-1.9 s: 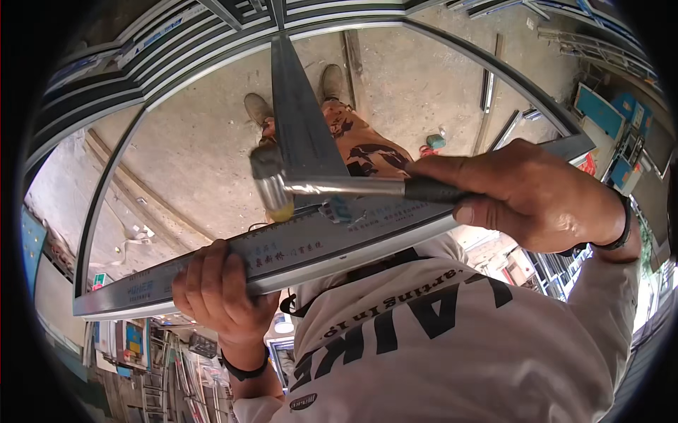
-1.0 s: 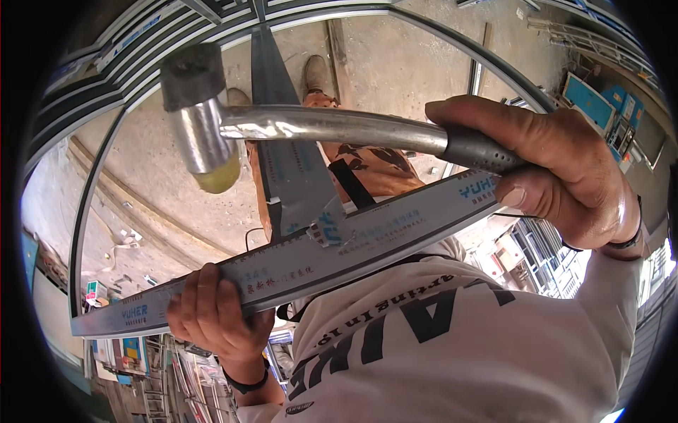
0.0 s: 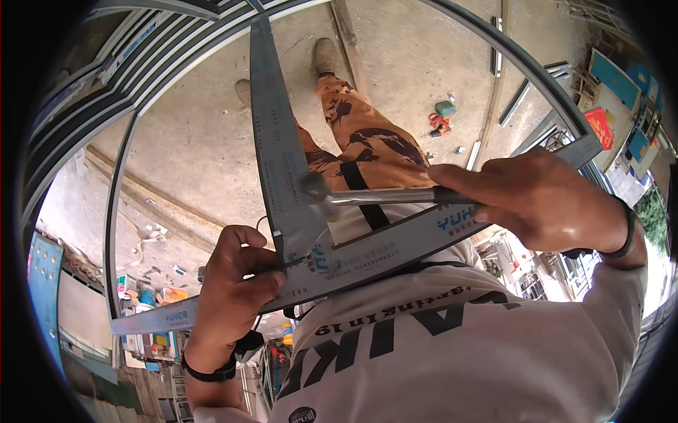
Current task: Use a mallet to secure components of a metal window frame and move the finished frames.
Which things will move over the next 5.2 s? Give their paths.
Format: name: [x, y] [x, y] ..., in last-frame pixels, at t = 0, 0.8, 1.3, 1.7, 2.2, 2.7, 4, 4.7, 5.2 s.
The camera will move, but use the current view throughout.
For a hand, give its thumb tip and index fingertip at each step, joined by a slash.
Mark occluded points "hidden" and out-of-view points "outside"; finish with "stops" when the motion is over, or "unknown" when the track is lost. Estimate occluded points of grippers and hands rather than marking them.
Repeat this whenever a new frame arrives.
steel mallet with yellow and black head: [371, 197] [315, 202] [340, 139] [345, 161] [346, 143] [516, 269] [212, 137] [213, 129] [100, 200]
grey aluminium window frame with centre bar: [275, 127] [271, 126] [277, 100] [274, 101] [274, 152] [239, 142] [206, 39] [232, 52] [236, 13]
left hand: [275, 276]/[259, 242] [288, 294]/[267, 238] [301, 264]/[307, 246] [268, 222]/[258, 201] [281, 308]/[280, 255] [189, 272]/[174, 192] unknown
right hand: [487, 217]/[450, 175] [451, 217]/[390, 159] [478, 180]/[435, 118] [472, 201]/[435, 134] [482, 235]/[467, 150] [447, 290]/[454, 262] [193, 237]/[215, 167] [193, 223]/[207, 176] [111, 222]/[127, 181]

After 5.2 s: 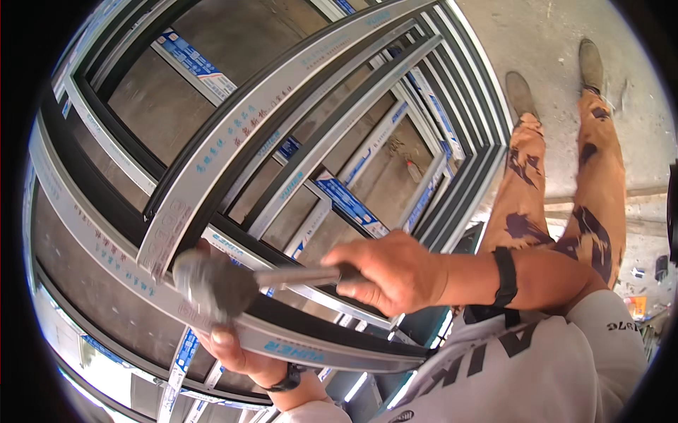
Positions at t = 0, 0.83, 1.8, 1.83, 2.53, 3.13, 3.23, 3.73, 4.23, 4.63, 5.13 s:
steel mallet with yellow and black head: [281, 277] [253, 253] [195, 219] [201, 233] [227, 189] hidden hidden [143, 247] [174, 235] [166, 217] [155, 190]
grey aluminium window frame with centre bar: [254, 116] [254, 122] [298, 106] [306, 113] [302, 118] [225, 155] [223, 140] [245, 142] [243, 159] [253, 146] [265, 126]
left hand: [216, 331]/[189, 261] [224, 326]/[195, 258] [250, 368]/[221, 267] [250, 367]/[223, 270] [257, 347]/[242, 260] [347, 328]/[262, 242] [366, 355]/[271, 262] [310, 355]/[293, 307] [259, 350]/[287, 322] [260, 388]/[281, 322] [305, 408]/[271, 307]
right hand: [343, 289]/[331, 254] [325, 272]/[309, 243] [331, 280]/[268, 190] [334, 283]/[269, 200] [401, 293]/[321, 157] unknown

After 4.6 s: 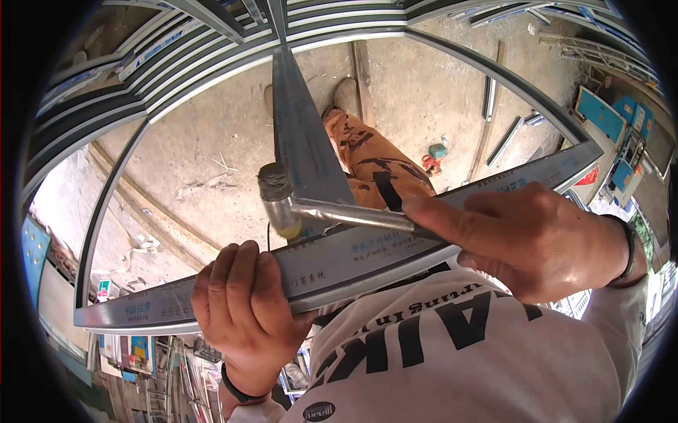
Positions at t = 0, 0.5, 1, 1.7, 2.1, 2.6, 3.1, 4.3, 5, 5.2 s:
steel mallet with yellow and black head: [344, 213] [356, 195] [400, 131] [381, 193] [378, 229] [366, 241] [365, 229] [378, 217] [387, 210] [392, 200]
grey aluminium window frame with centre bar: [300, 132] [300, 120] [298, 144] [311, 173] [311, 180] [310, 182] [323, 211] [345, 221] [359, 233] [343, 225]
left hand: [318, 274]/[264, 256] [307, 281]/[273, 247] [307, 287]/[287, 250] [324, 300]/[309, 272] [341, 309]/[330, 272] [326, 272]/[315, 256] [323, 281]/[316, 267] [336, 291]/[349, 275] [319, 319]/[330, 280] [320, 312]/[319, 286]
right hand: [486, 261]/[431, 202] [496, 243]/[444, 182] [501, 218]/[476, 145] [442, 239]/[438, 212] [410, 261]/[413, 243] [391, 267]/[391, 252] [400, 266]/[398, 245] [409, 260]/[408, 239] [414, 255]/[413, 230] [420, 251]/[420, 223]

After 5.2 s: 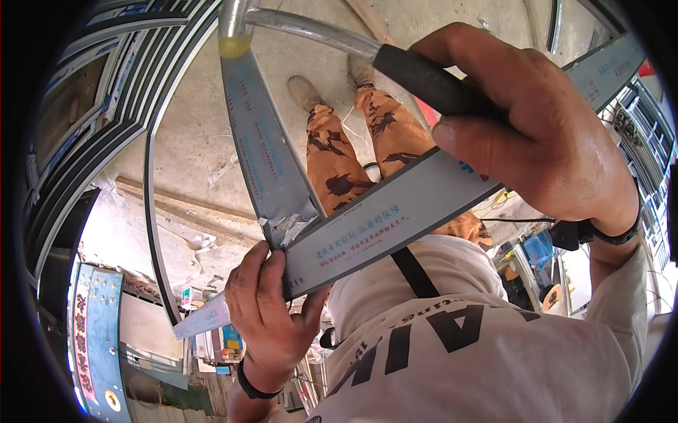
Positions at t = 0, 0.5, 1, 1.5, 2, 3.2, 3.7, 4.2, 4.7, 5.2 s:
steel mallet with yellow and black head: [312, 31] outside [520, 215] [94, 61] hidden [63, 114] hidden hidden hidden hidden
grey aluminium window frame with centre bar: [257, 132] [246, 134] [134, 74] [77, 92] [72, 78] hidden hidden hidden hidden hidden
left hand: [322, 292]/[281, 255] [317, 276]/[274, 252] [144, 266]/[63, 224] unknown
right hand: [456, 133]/[430, 66] [491, 112]/[462, 44] [512, 279]/[538, 241] [136, 216]/[142, 111] [74, 272]/[50, 183] [130, 56]/[120, 10] unknown

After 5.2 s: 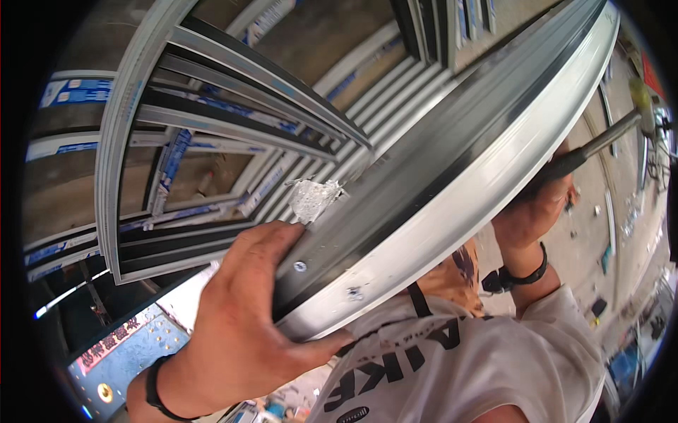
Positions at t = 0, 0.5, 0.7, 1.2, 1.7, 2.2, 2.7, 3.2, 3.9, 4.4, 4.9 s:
steel mallet with yellow and black head: [604, 140] [631, 230] [630, 237] [661, 258] [513, 327] [525, 323] [514, 336] [513, 341] [546, 227] [474, 268] [489, 242]
grey aluminium window frame with centre bar: [366, 190] [429, 255] [437, 258] [421, 253] stops
left hand: [330, 343]/[294, 228] [440, 389]/[437, 316] [454, 335]/[453, 315] [411, 299]/[409, 305] [447, 301]/[455, 295] [456, 304]/[459, 296] [454, 303]/[457, 294] [438, 284]/[450, 285] [333, 325]/[344, 319] outside [193, 187]/[218, 179]
right hand: [565, 190]/[546, 124] [587, 283]/[588, 261] [584, 295]/[587, 274] [613, 354]/[632, 292] [571, 388]/[566, 324] [587, 381]/[570, 322] [580, 382]/[566, 328] [580, 385]/[564, 334] [574, 313]/[583, 285] [528, 300]/[543, 275] [542, 287]/[555, 270]

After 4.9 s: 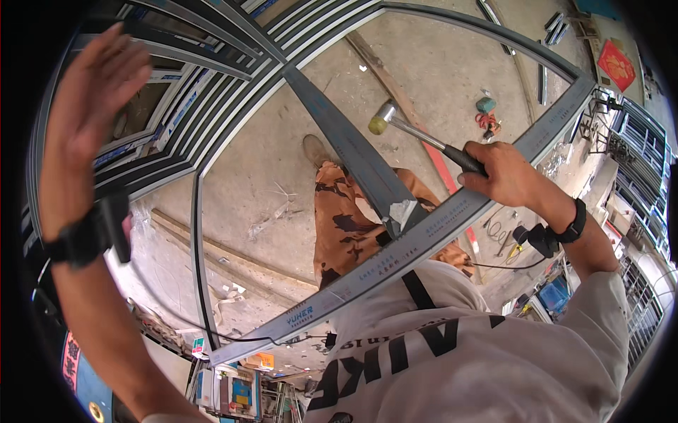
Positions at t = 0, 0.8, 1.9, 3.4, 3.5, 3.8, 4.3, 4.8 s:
steel mallet with yellow and black head: [418, 134] [438, 223] [467, 225] [414, 178] [414, 179] [417, 178] [479, 174] [587, 394]
grey aluminium window frame with centre bar: [344, 143] [343, 154] [379, 167] [370, 179] [370, 185] [378, 188] [438, 309] [414, 385]
left hand: [96, 101]/[121, 93] [302, 103]/[306, 109] [347, 93]/[342, 92] [495, 244]/[483, 226] [496, 244]/[485, 226] [503, 244]/[494, 229] [501, 268]/[477, 248] [496, 286]/[479, 278]
right hand: [476, 179]/[486, 167] [459, 239]/[466, 229] [475, 247]/[477, 233] [427, 213]/[432, 198] [427, 213]/[432, 197] [429, 212]/[433, 195] [481, 225]/[476, 205] [573, 356]/[588, 341]

